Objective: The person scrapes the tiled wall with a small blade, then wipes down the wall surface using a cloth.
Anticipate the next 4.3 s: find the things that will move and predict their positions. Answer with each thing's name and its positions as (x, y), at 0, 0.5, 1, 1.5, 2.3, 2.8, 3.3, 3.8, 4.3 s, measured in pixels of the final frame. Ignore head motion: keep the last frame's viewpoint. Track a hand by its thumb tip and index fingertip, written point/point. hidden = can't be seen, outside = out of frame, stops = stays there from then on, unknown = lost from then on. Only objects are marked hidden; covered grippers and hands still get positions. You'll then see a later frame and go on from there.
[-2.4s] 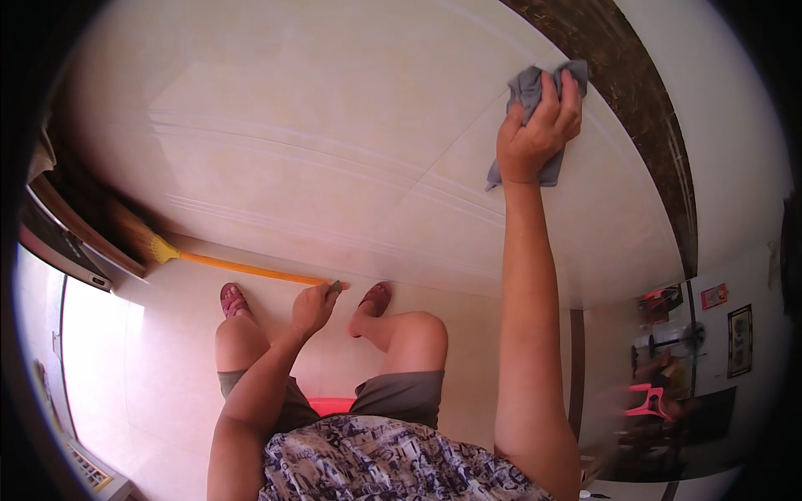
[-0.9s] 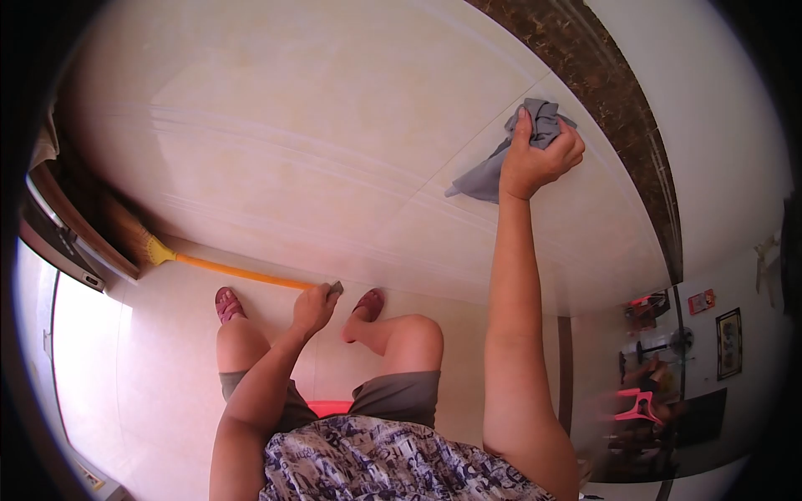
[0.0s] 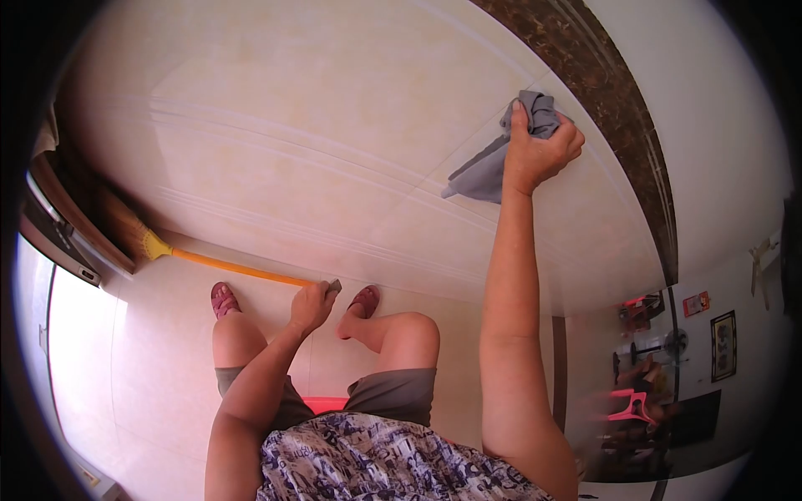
grey cloth: (511, 145) (510, 148) (510, 147) (510, 146) (510, 148) (508, 148) (510, 145) (551, 145) (336, 34)
right hand: (518, 109)/(552, 116) (523, 113)/(553, 116) (526, 115)/(552, 114) (518, 105)/(554, 116) (521, 110)/(554, 113) (520, 110)/(554, 114) (512, 115)/(543, 117) (549, 105)/(596, 114) (274, 45)/(263, 11)

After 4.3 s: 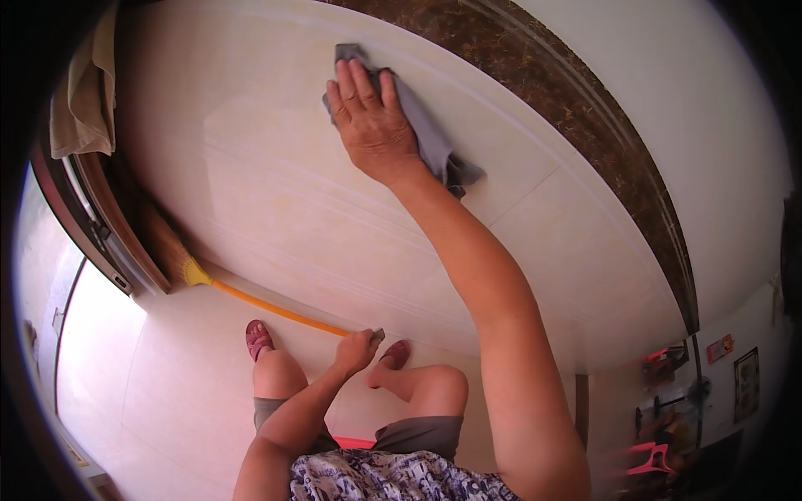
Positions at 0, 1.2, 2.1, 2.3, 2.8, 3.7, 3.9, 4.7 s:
grey cloth: (401, 115) (554, 120) (389, 29) (518, 94) (638, 244) (434, 205) (450, 250) (447, 263)
small scraper blade: (377, 334) (382, 347) (364, 329) (364, 335) (358, 347) (367, 344) (364, 340) (376, 349)
left hand: (378, 340)/(370, 342) (382, 353)/(375, 353) (368, 334)/(359, 339) (366, 339)/(357, 344) (361, 351)/(351, 355) (369, 349)/(362, 351) (363, 346)/(358, 348) (374, 354)/(367, 356)
right hand: (346, 118)/(338, 84) (506, 99)/(538, 65) (339, 30)/outside (464, 89)/(473, 53) (638, 215)/(663, 214) (384, 207)/(372, 186) (416, 257)/(402, 243) (418, 273)/(403, 263)

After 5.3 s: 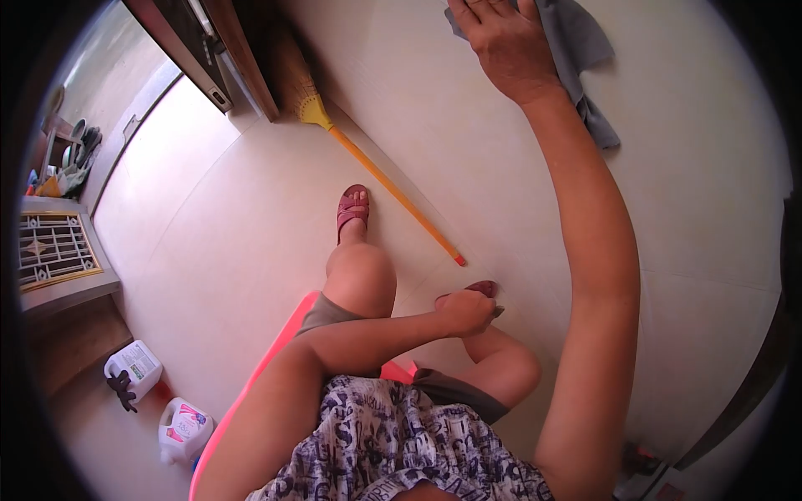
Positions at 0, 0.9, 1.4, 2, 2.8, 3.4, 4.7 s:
grey cloth: (551, 38) (567, 260) (542, 20) (505, 208) (478, 72) (504, 235) (494, 227)
small scraper blade: (497, 311) (507, 315) (509, 322) (507, 317) hidden hidden hidden
left hand: (489, 316)/(480, 313) (500, 322)/(485, 321) (491, 329)/(491, 329) (492, 326)/(491, 325) (491, 348)/(484, 341) (485, 339)/(481, 337) (482, 346)/(478, 341)
right hand: (470, 24)/outside (543, 258)/(532, 242) (508, 27)/outside (476, 209)/(465, 193) (446, 78)/(432, 61) (480, 233)/(470, 219) (472, 227)/(463, 215)

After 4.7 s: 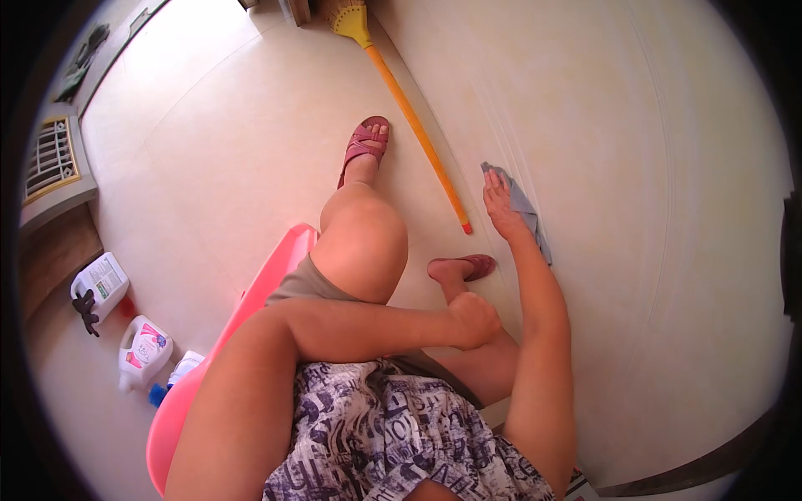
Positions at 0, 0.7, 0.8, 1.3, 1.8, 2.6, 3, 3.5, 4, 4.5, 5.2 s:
grey cloth: (516, 208) (688, 369) (700, 367) (731, 234) (726, 227) (624, 32) (713, 297) (761, 365) hidden hidden hidden
small scraper blade: hidden (484, 310) (485, 316) (492, 314) (495, 318) (501, 300) (494, 304) (490, 321) stops
left hand: (476, 338)/(473, 331) (474, 313)/(469, 304) (481, 317)/(468, 310) (484, 315)/(476, 311) (478, 318)/(476, 315) (499, 308)/(481, 300) (492, 307)/(479, 299) (486, 323)/(472, 314) (476, 325)/(473, 323) (486, 319)/(479, 313) (489, 327)/(474, 311)
right hand: (494, 201)/(488, 185) (688, 357)/(702, 344) (698, 351)/(717, 341) (710, 179)/(741, 173) (706, 190)/(741, 178) (582, 18)/outside (693, 266)/(728, 258) unknown

